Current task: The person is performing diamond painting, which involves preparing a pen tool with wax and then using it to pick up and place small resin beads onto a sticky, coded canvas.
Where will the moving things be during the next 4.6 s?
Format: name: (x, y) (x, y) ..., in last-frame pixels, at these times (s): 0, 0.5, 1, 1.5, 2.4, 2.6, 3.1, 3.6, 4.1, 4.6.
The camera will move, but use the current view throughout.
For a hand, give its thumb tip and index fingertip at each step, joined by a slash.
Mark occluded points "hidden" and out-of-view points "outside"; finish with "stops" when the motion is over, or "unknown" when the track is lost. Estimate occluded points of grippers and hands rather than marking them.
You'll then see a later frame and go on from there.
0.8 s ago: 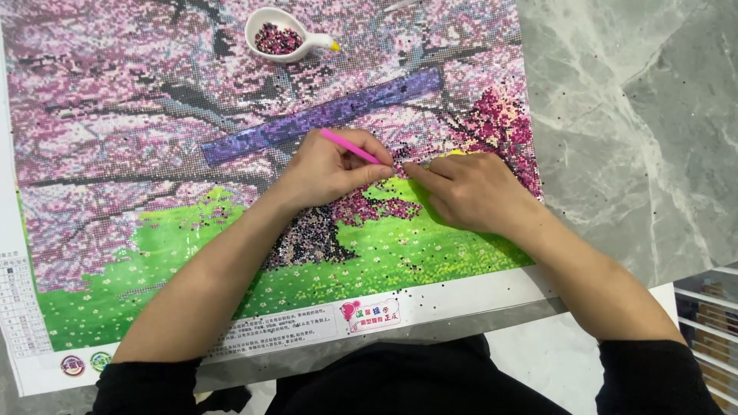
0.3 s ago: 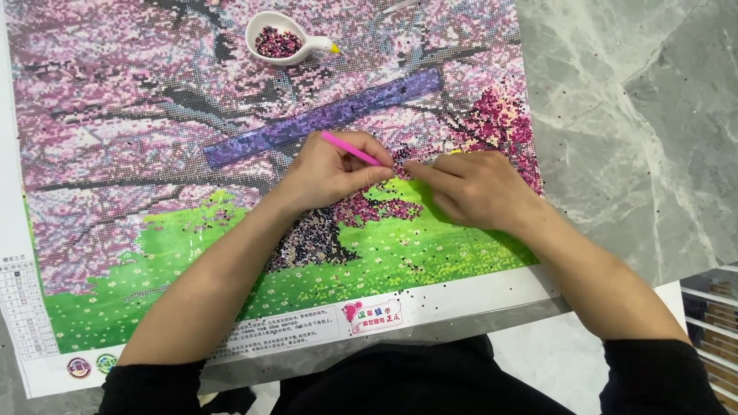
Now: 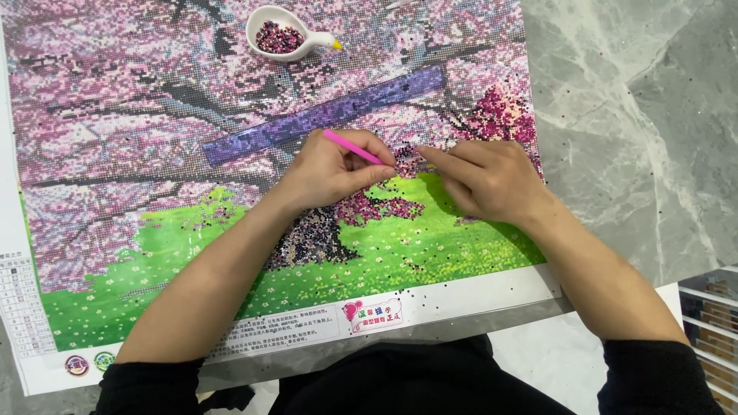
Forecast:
pink diamond painting pen: (356, 150) (379, 224) (412, 257) stops
translucent purple ruler: (323, 115) (323, 115) (323, 115) (324, 118) (377, 207) (378, 208) (372, 168) (378, 165) (385, 168) (376, 168)
left hand: (392, 175)/(395, 168) (411, 216)/(419, 213) (355, 141)/(357, 124) (317, 131)/(324, 106) (377, 220)/(371, 193) (377, 224)/(367, 202) (369, 178)/(361, 154) (377, 192)/(374, 188) (363, 177)/(362, 189) (372, 200)/(364, 209)
right hand: (450, 162)/(423, 156) (457, 150)/(435, 141) (457, 146)/(440, 135) (463, 140)/(446, 126) (430, 183)/(416, 180) (437, 175)/(418, 172) (478, 134)/(469, 123) (404, 155)/(396, 157) (392, 159)/(387, 164) (398, 154)/(393, 165)

